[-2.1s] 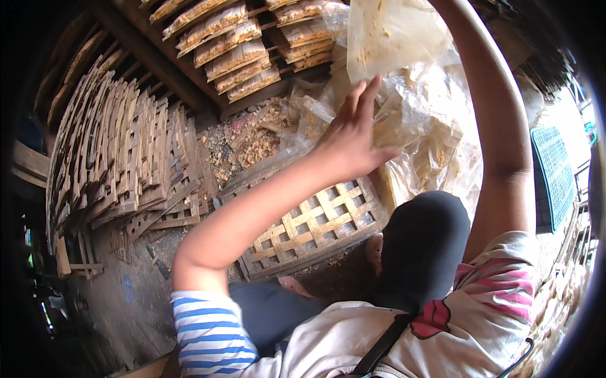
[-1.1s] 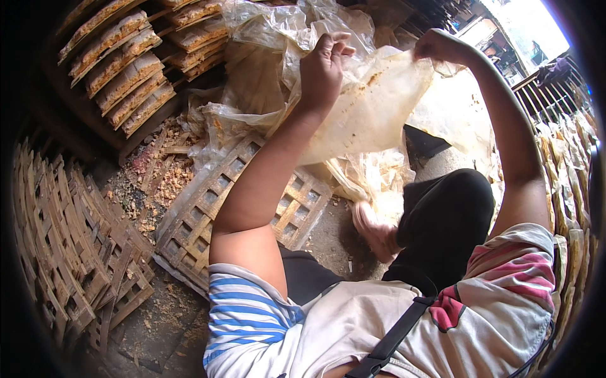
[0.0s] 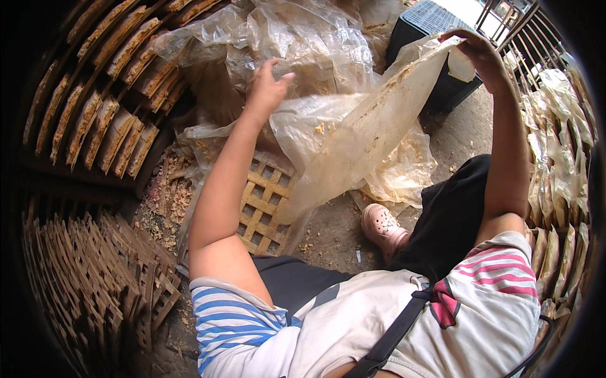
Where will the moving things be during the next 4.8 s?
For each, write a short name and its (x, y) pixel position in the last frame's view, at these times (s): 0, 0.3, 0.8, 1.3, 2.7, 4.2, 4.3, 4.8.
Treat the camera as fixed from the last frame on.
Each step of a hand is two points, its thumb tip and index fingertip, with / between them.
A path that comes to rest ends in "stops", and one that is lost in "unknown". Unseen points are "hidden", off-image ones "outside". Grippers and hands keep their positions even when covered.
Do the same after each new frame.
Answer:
translucent stained plastic sheet: (365, 132) (368, 122) (370, 100) (377, 97) (376, 64) (361, 144) (367, 128) (367, 144)
left hand: (292, 72)/(277, 59) (362, 106)/(353, 67) (366, 71)/(346, 20) (383, 71)/(356, 51) outside (317, 79)/(331, 82) (309, 79)/(323, 82) (344, 91)/(353, 93)
right hand: (451, 40)/(441, 34) (433, 36)/(429, 30) (441, 13)/(424, 10) (482, 29)/(451, 14) (472, 2)/outside (355, 112)/(363, 82) (339, 121)/(345, 93) (359, 66)/(354, 21)

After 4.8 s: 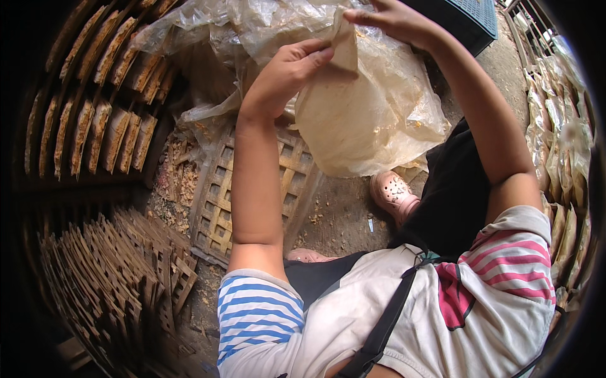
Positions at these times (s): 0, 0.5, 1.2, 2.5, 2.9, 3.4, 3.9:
translucent stained plastic sheet: (365, 106) (357, 101) (335, 91) (300, 98) (346, 115) (354, 107) (350, 90)
left hand: (329, 49)/(344, 51) (300, 27)/(302, 25) (268, 7)/(272, 7) (163, 44)/(128, 38) (337, 76)/(336, 75) (336, 62)/(338, 58) (342, 27)/(331, 22)
right hand: (344, 20)/outside (320, 33)/(312, 26) (351, 33)/(345, 43) (381, 49)/(378, 52) (383, 45)/(374, 47) (397, 16)/(393, 18) (338, 18)/(334, 10)

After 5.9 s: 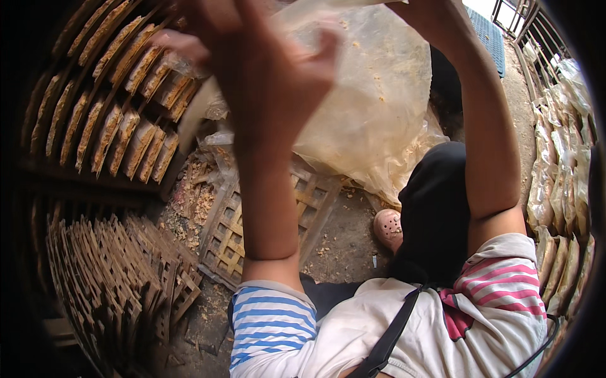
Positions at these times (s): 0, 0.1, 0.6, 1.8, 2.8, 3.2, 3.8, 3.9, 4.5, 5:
translucent stained plastic sheet: (355, 90) (341, 86) (332, 106) (323, 90) (319, 85) (321, 75) (317, 79) (318, 77) (183, 195) (232, 217)
left hand: (268, 10)/outside (330, 21)/outside (312, 22)/(315, 28) outside outside (167, 22)/(176, 15) (174, 16)/(177, 11) (177, 16)/(183, 13) (113, 253)/(104, 240) (234, 294)/(233, 294)
right hand: outside outside (309, 60)/(307, 22) (373, 77)/(375, 61) (416, 76)/(414, 59) (409, 69)/(413, 57) (417, 70)/(421, 56) (419, 64)/(424, 53) (312, 56)/(289, 50) (315, 165)/(296, 168)

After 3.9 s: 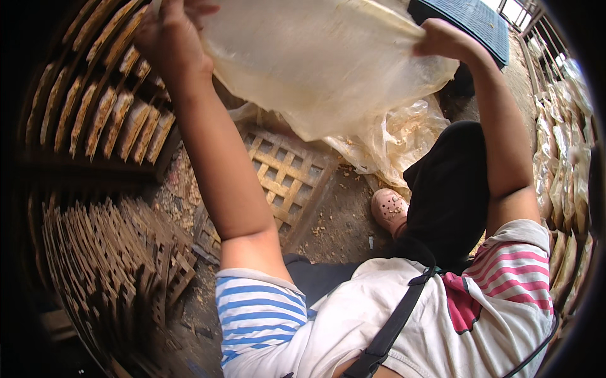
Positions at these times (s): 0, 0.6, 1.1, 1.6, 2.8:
translucent stained plastic sheet: (312, 57) (172, 178) (223, 202) (247, 206) (256, 211)
left hand: outside (103, 241)/(94, 228) (226, 281)/(224, 281) (246, 288)/(242, 287) (212, 291)/(207, 282)
right hand: (416, 49)/(423, 39) (307, 36)/(284, 30) (308, 149)/(289, 151) (328, 161)/(309, 157) (306, 182)/(296, 167)

